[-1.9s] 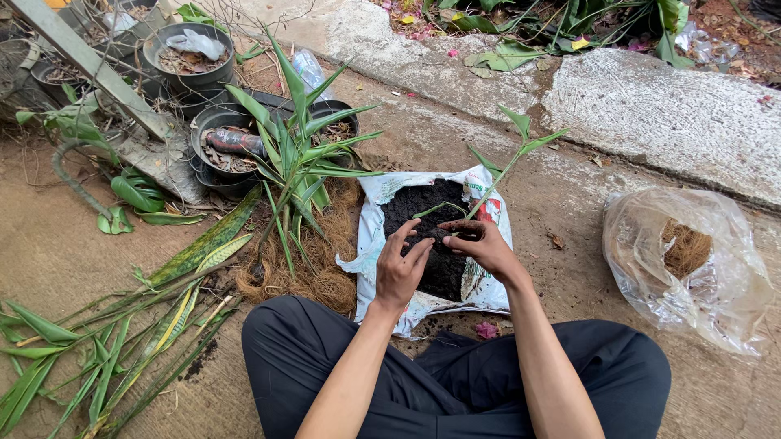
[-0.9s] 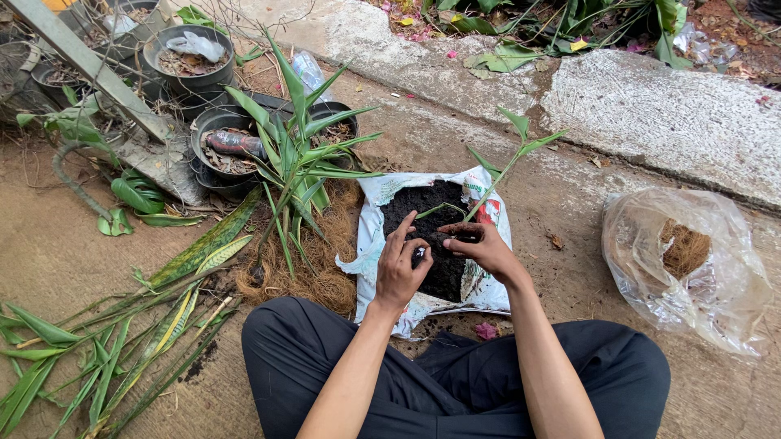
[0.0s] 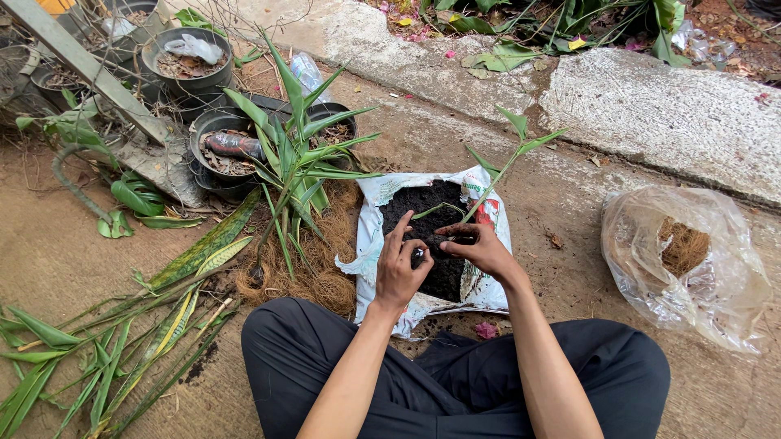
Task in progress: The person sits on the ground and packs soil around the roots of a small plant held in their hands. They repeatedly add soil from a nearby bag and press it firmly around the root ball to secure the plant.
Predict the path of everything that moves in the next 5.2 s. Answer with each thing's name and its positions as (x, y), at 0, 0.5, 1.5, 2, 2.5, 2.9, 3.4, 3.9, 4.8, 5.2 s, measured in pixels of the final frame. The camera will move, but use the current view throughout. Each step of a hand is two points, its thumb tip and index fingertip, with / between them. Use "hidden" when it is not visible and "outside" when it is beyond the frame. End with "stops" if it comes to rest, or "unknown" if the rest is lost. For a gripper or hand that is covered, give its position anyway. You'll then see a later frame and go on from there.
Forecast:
small green plant with soil root ball: (481, 200) (481, 200) (481, 200) (481, 199) (455, 201) (415, 197) (418, 195) (406, 201) stops
clump of dark soil: (444, 243) (473, 229) (479, 219) (477, 220) (481, 218) (485, 218) (475, 234) (429, 256) hidden hidden
left hand: (426, 253)/(419, 249) (392, 245)/(386, 246) (436, 270)/(422, 244) (435, 269)/(419, 250) (426, 248)/(434, 247) (417, 236)/(437, 235) (413, 231)/(430, 225) (391, 231)/(421, 230) (398, 237)/(423, 235) (402, 232)/(425, 231)
right hand: (442, 246)/(437, 232) (464, 229)/(460, 218) (485, 219)/(489, 214) (483, 221)/(483, 217) (488, 220)/(490, 218) (490, 220)/(499, 213) (472, 238)/(472, 232) (424, 265)/(427, 245) (413, 270)/(421, 256) (448, 235)/(439, 231)

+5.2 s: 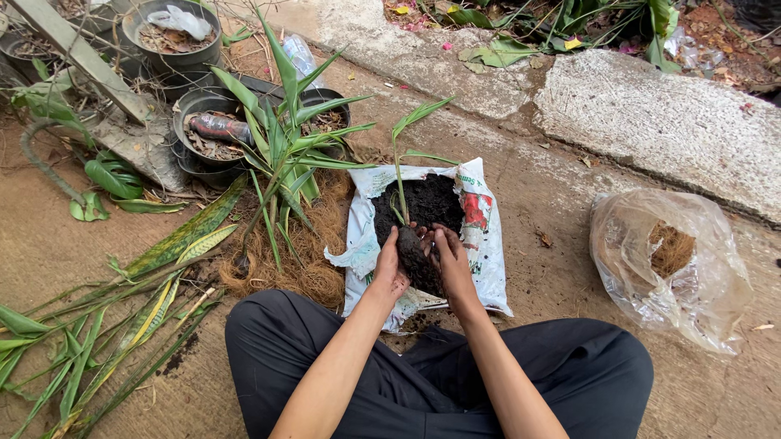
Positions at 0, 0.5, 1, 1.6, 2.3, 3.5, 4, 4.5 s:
small green plant with soil root ball: (402, 193) (441, 198) (436, 196) (441, 197) (482, 206) (478, 199) (479, 208) (488, 197)
left hand: (392, 225)/(415, 224) (413, 230)/(430, 232) (413, 225)/(431, 234) (418, 233)/(433, 236) (408, 232)/(419, 223) (410, 238)/(426, 224) (415, 245)/(439, 240) (386, 228)/(416, 228)
right hand: (440, 229)/(430, 225) (425, 246)/(414, 258) (443, 231)/(423, 254) (425, 237)/(417, 257) (460, 237)/(429, 238) (446, 236)/(436, 239) (445, 242)/(438, 255) (473, 224)/(454, 223)

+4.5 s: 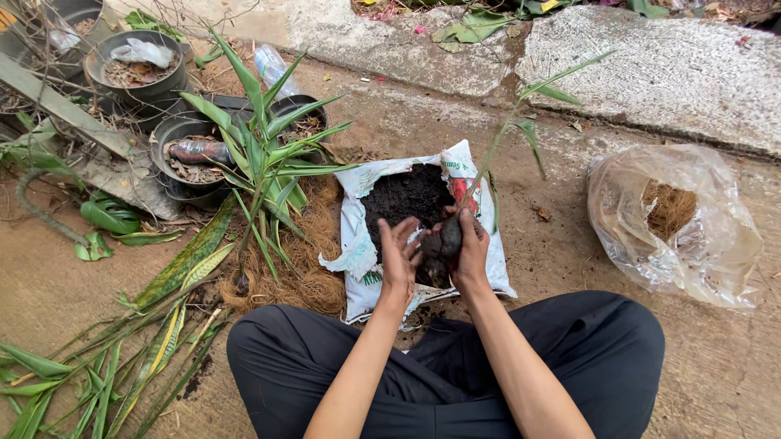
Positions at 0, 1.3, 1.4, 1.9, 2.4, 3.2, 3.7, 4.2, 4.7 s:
small green plant with soil root ball: (477, 179) (480, 188) (489, 191) (503, 201) (499, 190) (497, 183) (479, 179) (483, 169) (487, 175)
left hand: (380, 226)/(412, 221) (423, 238)/(427, 252) (430, 245)/(431, 249) (436, 253)/(433, 255) (434, 255)/(433, 248) (457, 268)/(434, 243) (391, 221)/(397, 219) (381, 220)/(388, 218) (383, 219)/(396, 221)
right hand: (466, 210)/(447, 211) (452, 215)/(441, 237) (456, 216)/(448, 238) (465, 224)/(454, 245) (470, 215)/(463, 237) (476, 210)/(455, 222) (458, 215)/(457, 228) (489, 192)/(460, 190) (480, 201)/(466, 197)

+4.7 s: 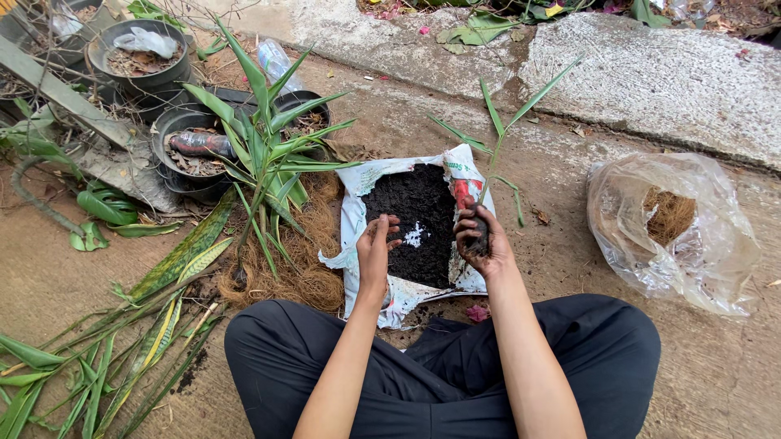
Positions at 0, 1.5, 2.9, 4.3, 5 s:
small green plant with soil root ball: (488, 177) (508, 184) (496, 170) (472, 178) (460, 180)
right hand: (480, 203)/(466, 198) (483, 198)/(461, 195) (490, 198)/(468, 196) (494, 204)/(471, 217) (458, 210)/(458, 220)

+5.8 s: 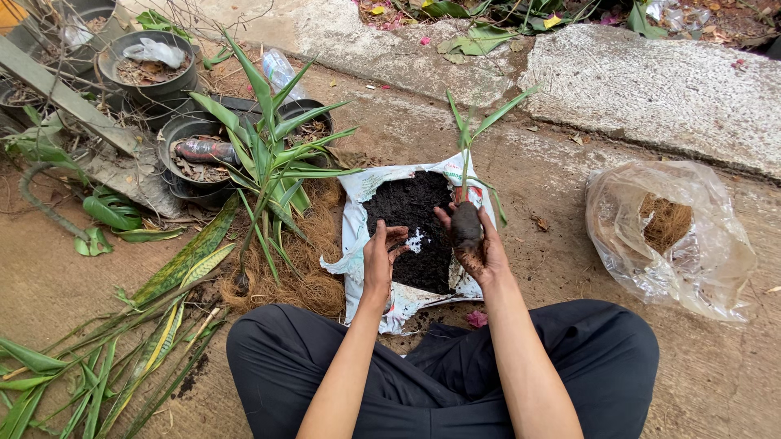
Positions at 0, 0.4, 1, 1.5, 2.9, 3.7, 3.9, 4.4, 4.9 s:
small green plant with soil root ball: (465, 174) (456, 186) (467, 183) (476, 182) (512, 200) (508, 195) (503, 193) (499, 192) (483, 180)
right hand: (482, 202)/(449, 200) (463, 211)/(445, 215) (460, 213)/(453, 230) (460, 213)/(453, 231) (476, 209)/(460, 203) (477, 215)/(469, 234) (465, 215)/(463, 229) (459, 218)/(453, 223) (472, 207)/(450, 208)

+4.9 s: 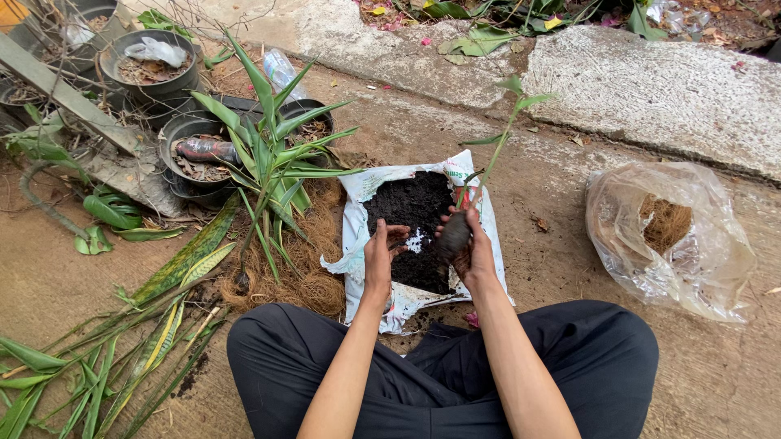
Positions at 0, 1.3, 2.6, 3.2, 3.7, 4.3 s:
small green plant with soil root ball: (483, 180) (463, 177) (463, 183) (461, 184) (488, 193) (472, 189)
left hand: (380, 222)/(405, 230) (376, 224)/(404, 229) (422, 241)/(436, 250) (419, 242)/(438, 246) (425, 242)/(445, 244) (432, 250)/(448, 252)
right hand: (473, 208)/(451, 208) (466, 219)/(442, 216) (428, 230)/(429, 247) (422, 238)/(422, 257) (424, 236)/(412, 220) (426, 244)/(424, 222)

